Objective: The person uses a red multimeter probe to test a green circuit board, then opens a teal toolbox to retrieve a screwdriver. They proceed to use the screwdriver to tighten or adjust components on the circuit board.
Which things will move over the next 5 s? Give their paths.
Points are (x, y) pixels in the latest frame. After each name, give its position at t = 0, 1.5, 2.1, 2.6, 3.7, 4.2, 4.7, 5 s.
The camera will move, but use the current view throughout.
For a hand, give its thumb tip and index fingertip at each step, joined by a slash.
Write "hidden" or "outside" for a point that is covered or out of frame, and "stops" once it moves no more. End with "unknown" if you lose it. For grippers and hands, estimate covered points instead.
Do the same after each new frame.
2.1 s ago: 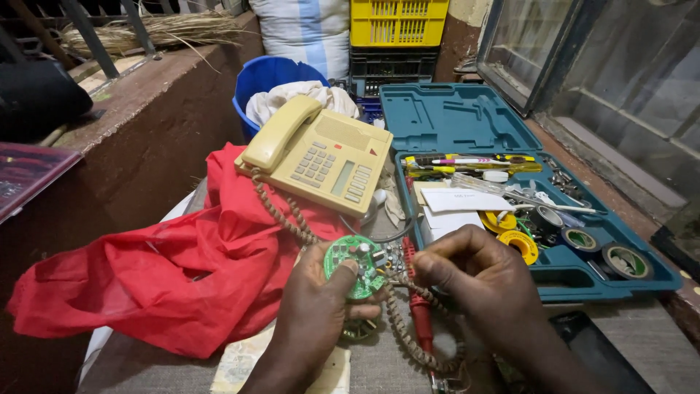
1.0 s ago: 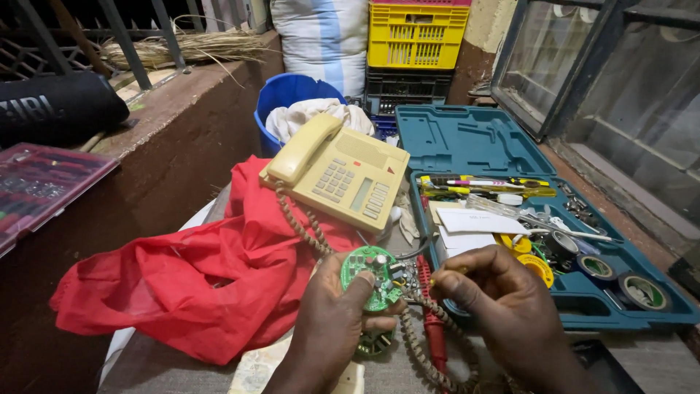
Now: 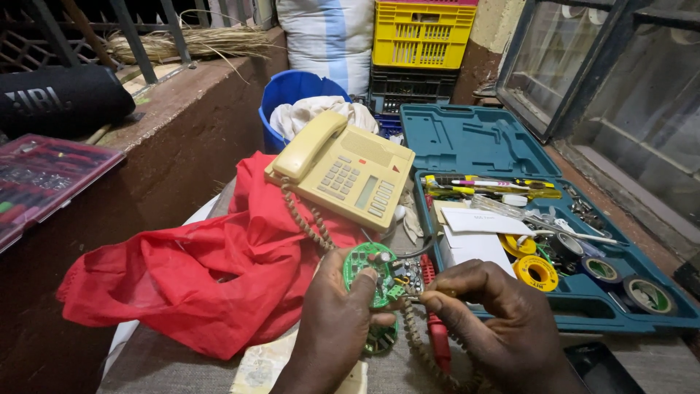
small yellow-handled screwdriver: (429, 294) (408, 292) stops
left hand: (370, 266)/(378, 251) (365, 263)/(362, 246) (362, 263)/(355, 243) (365, 267)/(362, 248) (371, 269)/(367, 252) (368, 270)/(365, 251) (371, 273)/(374, 251) (370, 272)/(367, 248)
right hand: (432, 301)/(437, 294) (422, 313)/(421, 303) (414, 310)/(422, 304) (408, 306)/(433, 303) (412, 308)/(420, 306) (415, 298)/(442, 308) stops

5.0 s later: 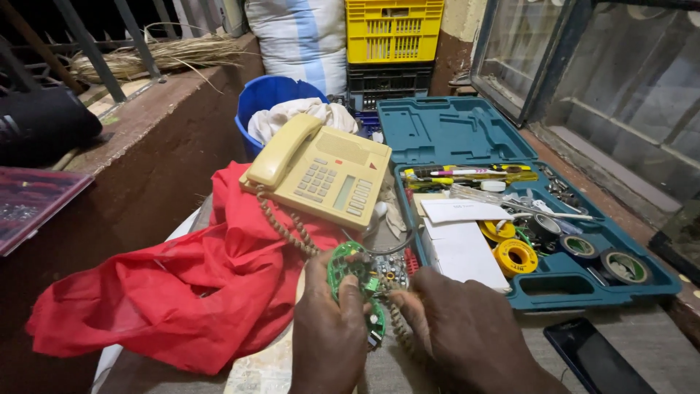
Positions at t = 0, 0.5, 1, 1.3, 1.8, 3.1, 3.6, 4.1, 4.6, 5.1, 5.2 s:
round green circuit board with terminal block: (352, 273) (348, 270) (353, 274) (353, 275) (350, 274) (364, 286) (369, 291) (358, 299) (355, 306) (348, 308) (350, 311)
small yellow-handled screwdriver: (387, 292) (387, 291) (393, 293) (390, 295) (388, 294) (410, 299) (414, 301) (396, 316) (392, 319) (395, 283) (395, 284)
left hand: (348, 274)/(345, 250) (347, 276)/(346, 252) (350, 280)/(352, 253) (349, 281)/(351, 257) (347, 279)/(351, 255) (355, 271)/(366, 275) (359, 276)/(377, 285) (364, 266)/(369, 278) (341, 260)/(363, 281) (323, 249)/(356, 275) (324, 249)/(361, 277)
right hand: (394, 299)/(421, 303) (398, 297)/(425, 304) (399, 305)/(412, 298) (397, 303)/(423, 300) (397, 302)/(420, 298) (396, 307)/(398, 300) (399, 309)/(400, 297) (381, 325)/(387, 316) (375, 329)/(381, 316) (417, 277)/(396, 279) (416, 278)/(397, 281)

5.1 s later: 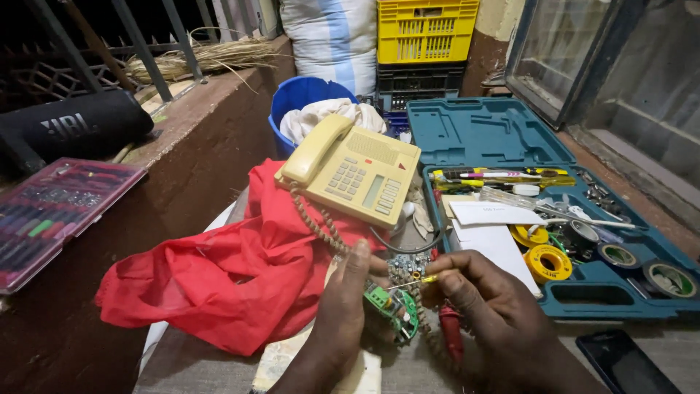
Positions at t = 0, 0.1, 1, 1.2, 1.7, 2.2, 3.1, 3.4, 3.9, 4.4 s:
round green circuit board with terminal block: (378, 301) (380, 303) (374, 318) (375, 317) (378, 313) (373, 311) (381, 310) (381, 311) (381, 313) (386, 316)
small yellow-handled screwdriver: (425, 280) (425, 281) (415, 319) (417, 320) (424, 320) (426, 306) (430, 288) (427, 290) (415, 299) (421, 298)
left hand: (357, 243)/(387, 270) (358, 243)/(392, 272) (354, 252)/(432, 277) (354, 253)/(430, 273) (359, 254)/(424, 278) (350, 241)/(382, 292) (356, 243)/(380, 291) (354, 244)/(373, 297) (347, 249)/(376, 302) (353, 252)/(382, 303)
right hand: (448, 275)/(426, 277) (447, 276)/(427, 278) (434, 322)/(415, 306) (426, 328)/(411, 309) (414, 329)/(414, 316) (426, 293)/(429, 309) (434, 294)/(419, 289) (429, 287)/(422, 297) (424, 281)/(441, 313) (433, 283)/(435, 306)

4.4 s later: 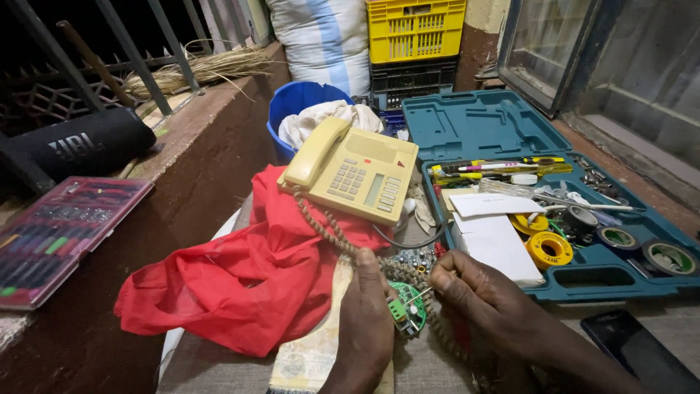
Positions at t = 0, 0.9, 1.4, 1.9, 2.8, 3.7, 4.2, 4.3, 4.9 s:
small yellow-handled screwdriver: (428, 290) (431, 293) (426, 295) (425, 297) (433, 294) (428, 296) (429, 295) (434, 288) (451, 302)
left hand: (359, 249)/(390, 297) (363, 250)/(392, 298) (360, 250)/(391, 298) (361, 250)/(392, 298) (366, 249)/(392, 296) (367, 249)/(385, 296) (369, 247)/(394, 295) (354, 252)/(390, 292) (349, 260)/(406, 294)
right hand: (438, 274)/(441, 297) (435, 277)/(438, 297) (433, 276)/(452, 303) (432, 278)/(452, 304) (437, 283)/(438, 299) (434, 278)/(452, 301) (434, 279)/(452, 301) (441, 281)/(445, 296) (429, 319)/(421, 308)

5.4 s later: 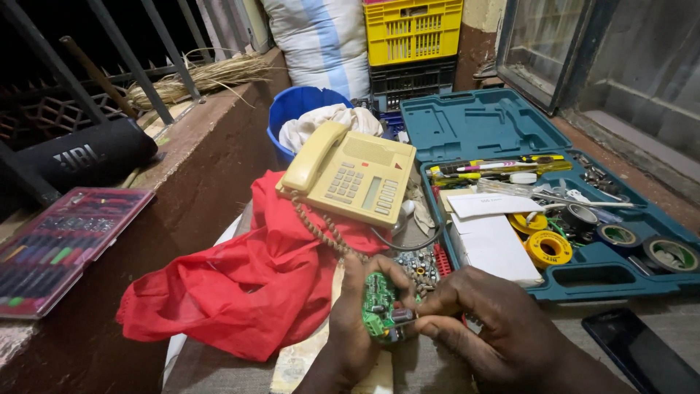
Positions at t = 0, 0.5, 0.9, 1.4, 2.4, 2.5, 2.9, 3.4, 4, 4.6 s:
small yellow-handled screwdriver: (448, 300) (448, 300) (444, 293) (433, 290) (423, 299) (420, 300) (421, 300) (427, 296) (427, 297) (422, 301)
left hand: (349, 257)/(402, 287) (353, 251)/(394, 284) (347, 251)/(390, 291) (352, 248)/(378, 298) (353, 251)/(383, 298) (349, 250)/(383, 296) (350, 249)/(386, 298) (353, 250)/(385, 296) (353, 249)/(387, 297) (356, 251)/(389, 300)
right hand: (428, 326)/(416, 309) (427, 309)/(429, 305) (428, 300)/(428, 306) (431, 289)/(433, 300) (427, 278)/(446, 307) (426, 279)/(447, 310) (428, 284)/(448, 311) (434, 286)/(436, 305) (431, 284)/(439, 304) (428, 283)/(449, 308)

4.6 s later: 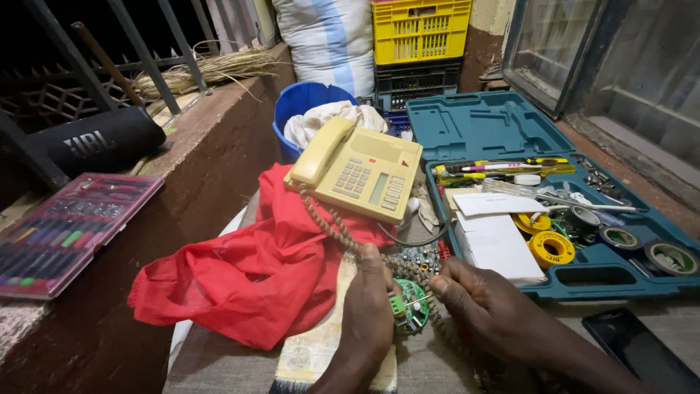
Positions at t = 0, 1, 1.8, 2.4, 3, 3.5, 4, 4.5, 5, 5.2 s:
small yellow-handled screwdriver: (427, 295) (433, 294) (427, 296) (455, 283) (447, 307) (439, 316) stops
left hand: (364, 244)/(395, 294) (366, 244)/(393, 292) (367, 247)/(395, 293) (358, 242)/(392, 277) (357, 242)/(397, 283) (361, 242)/(394, 279) stops
right hand: (433, 278)/(453, 304) (439, 286)/(438, 300) (433, 285)/(449, 302) (440, 287)/(444, 289) (421, 312)/(433, 306) (416, 312)/(437, 317) stops

